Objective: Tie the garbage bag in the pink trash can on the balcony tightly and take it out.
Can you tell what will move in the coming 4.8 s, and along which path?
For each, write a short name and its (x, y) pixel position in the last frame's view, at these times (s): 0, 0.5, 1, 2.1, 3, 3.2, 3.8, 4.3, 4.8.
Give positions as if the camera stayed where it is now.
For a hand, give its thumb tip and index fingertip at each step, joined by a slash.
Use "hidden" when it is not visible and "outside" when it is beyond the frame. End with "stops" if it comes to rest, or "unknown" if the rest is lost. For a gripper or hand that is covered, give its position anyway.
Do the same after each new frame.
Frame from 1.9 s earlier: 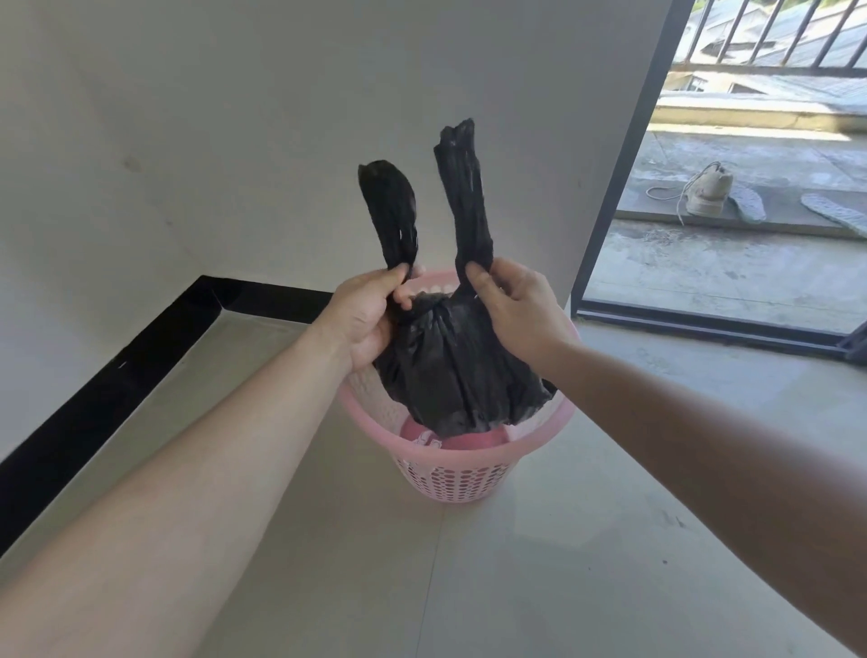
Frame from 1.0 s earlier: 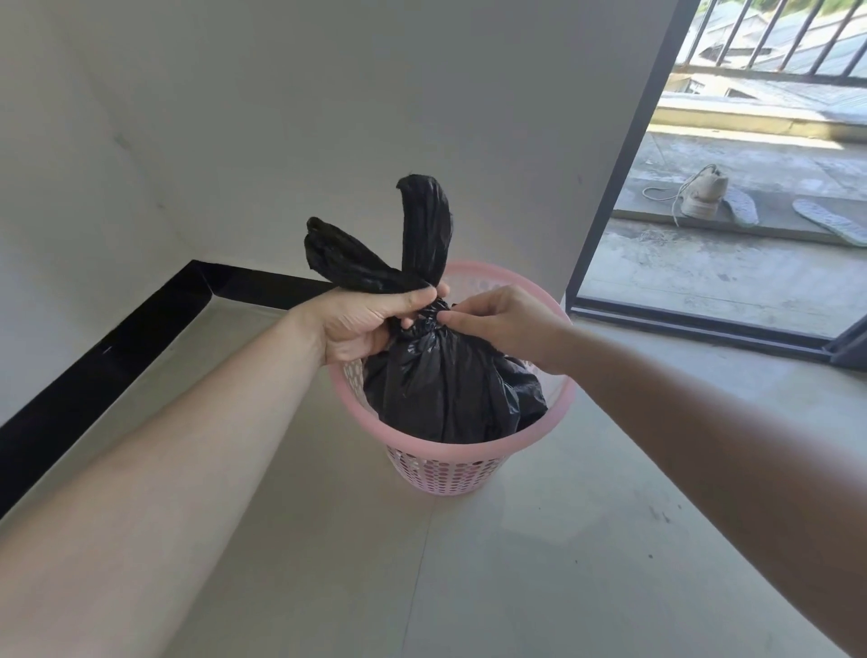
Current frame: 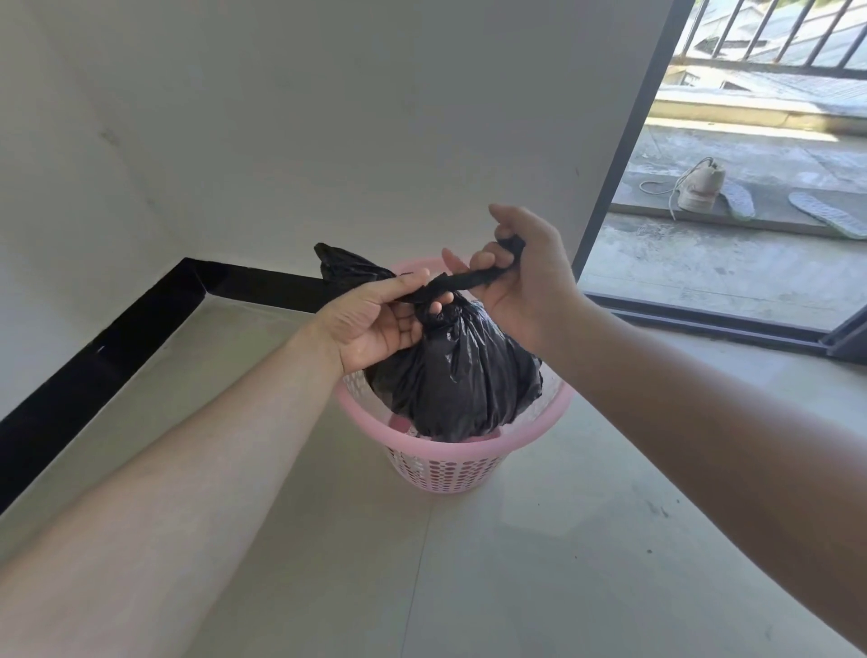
filled black garbage bag: (454, 369) (447, 354) (447, 377) (426, 368) (434, 372) (455, 382) (459, 351) (455, 210) hidden
left hand: (430, 279)/(436, 283) (424, 305)/(403, 279) (430, 320)/(420, 302) (422, 288)/(407, 265) (373, 270)/(383, 290) (385, 280)/(390, 296) (431, 326)/(431, 279) (390, 169)/(418, 154) unknown
right hand: (487, 216)/(506, 240) (499, 255)/(504, 254) (450, 322)/(450, 325) (444, 338)/(444, 325) (480, 314)/(486, 303) (493, 317)/(506, 315) (499, 279)/(512, 285) (492, 155)/(508, 157) unknown

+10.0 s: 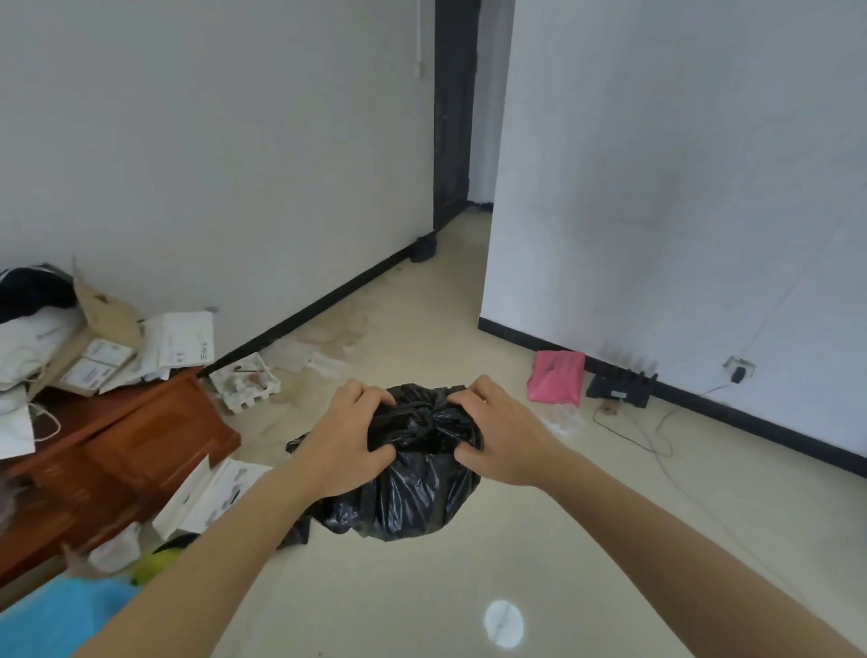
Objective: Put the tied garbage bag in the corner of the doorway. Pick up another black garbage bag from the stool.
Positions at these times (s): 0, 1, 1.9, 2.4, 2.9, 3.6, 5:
filled black garbage bag: (406, 464) (398, 215) (406, 168) (402, 178) (411, 215) (408, 243) hidden
left hand: (397, 445)/(399, 406) (393, 206)/(393, 197) (401, 160)/(401, 160) (397, 176)/(398, 173) (404, 215)/(403, 215) (404, 243)/(399, 240) (466, 97)/(472, 91)
right hand: (457, 441)/(448, 403) (413, 208)/(411, 198) (418, 166)/(418, 164) (413, 177)/(412, 175) (418, 215)/(418, 215) (414, 243)/(414, 240) (473, 109)/(482, 100)

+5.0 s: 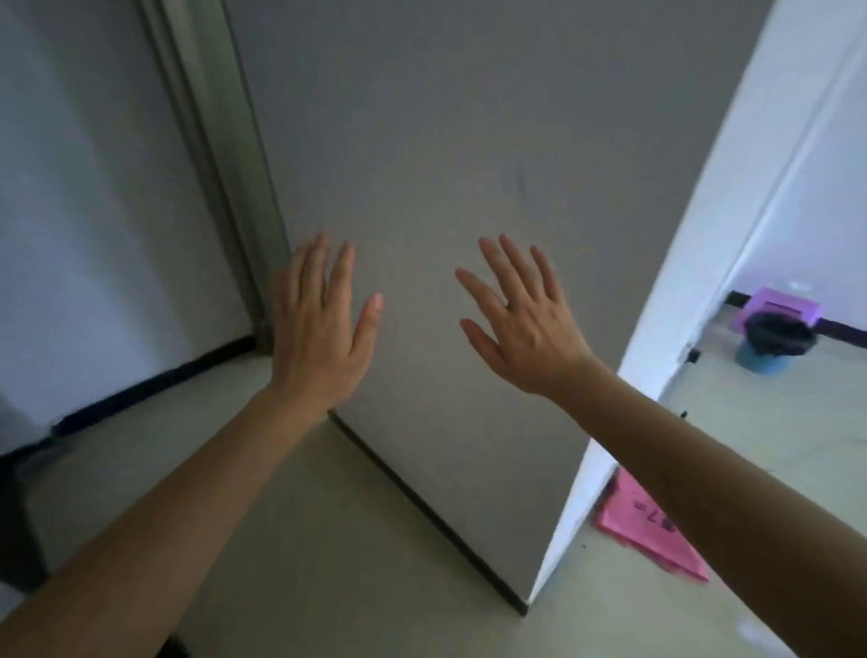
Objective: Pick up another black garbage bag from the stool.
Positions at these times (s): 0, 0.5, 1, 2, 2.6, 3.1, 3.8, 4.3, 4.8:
left hand: (373, 293)/(345, 250) outside outside outside outside outside unknown
right hand: (466, 319)/(466, 270) outside outside outside outside outside unknown

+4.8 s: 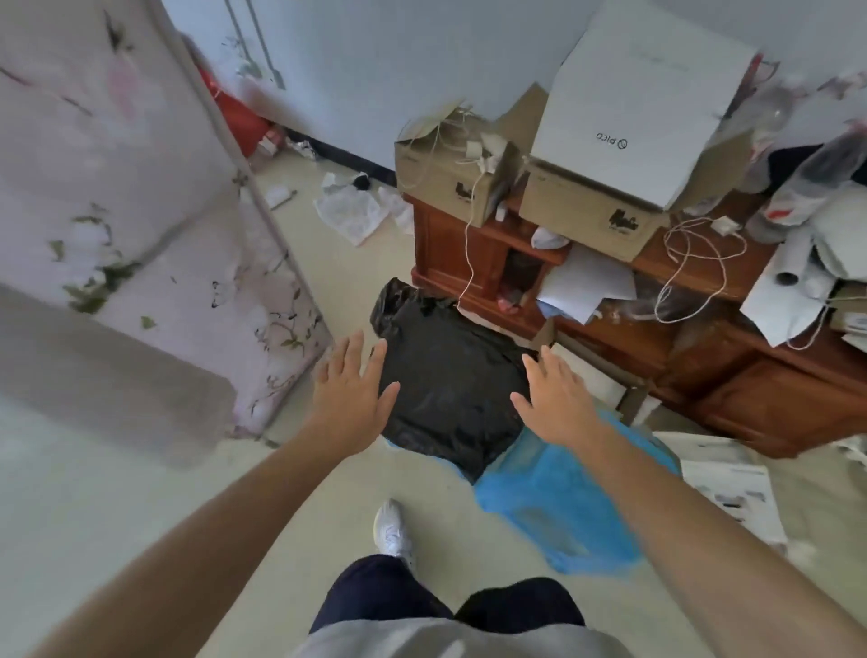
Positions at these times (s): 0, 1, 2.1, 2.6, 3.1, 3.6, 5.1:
empty black garbage bag: (447, 380) (448, 372) (417, 379) (160, 518) outside outside outside
left hand: (394, 377)/(377, 336) (414, 389)/(417, 378) (377, 404)/(383, 394) (24, 614)/(5, 594) outside outside outside
right hand: (514, 388)/(531, 350) (471, 409)/(465, 374) (428, 404)/(464, 346) (190, 444)/(217, 421) outside outside outside

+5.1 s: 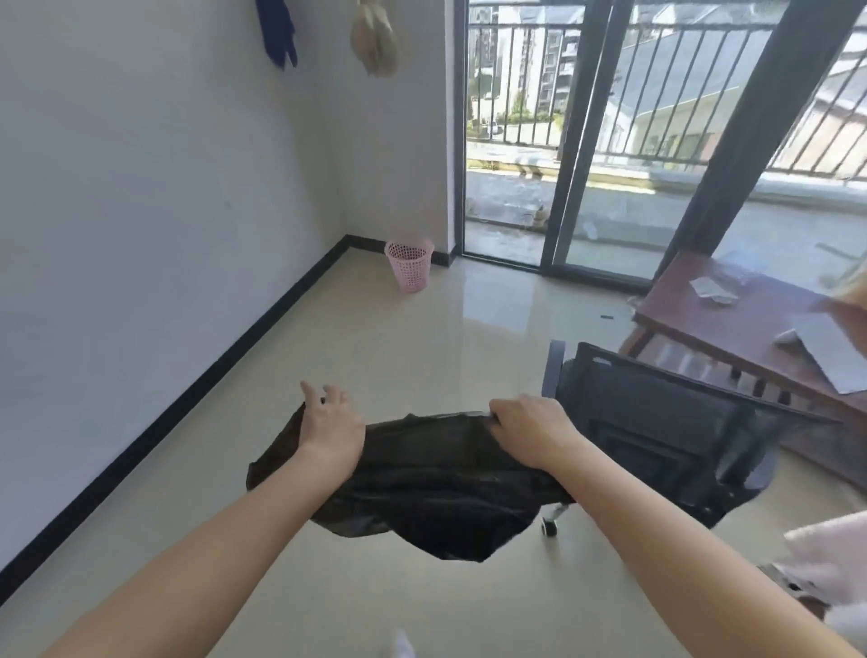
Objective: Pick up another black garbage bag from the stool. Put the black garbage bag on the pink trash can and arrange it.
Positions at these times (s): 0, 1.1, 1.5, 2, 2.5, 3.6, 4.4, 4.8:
empty black garbage bag: (427, 482) (389, 210) (378, 139) (386, 173) (408, 190) (402, 257) (408, 253) (409, 252)
left hand: (338, 433)/(340, 409) (350, 181)/(351, 182) (359, 138)/(362, 138) (366, 161)/(363, 166) (393, 194)/(394, 195) (396, 243)/(389, 239) (400, 240)/(394, 240) (395, 235)/(394, 239)
right hand: (487, 414)/(500, 421) (425, 186)/(425, 188) (405, 144)/(403, 140) (416, 168)/(423, 166) (423, 184)/(423, 172) (409, 253)/(415, 255) (431, 241)/(437, 244) (441, 245)/(442, 245)

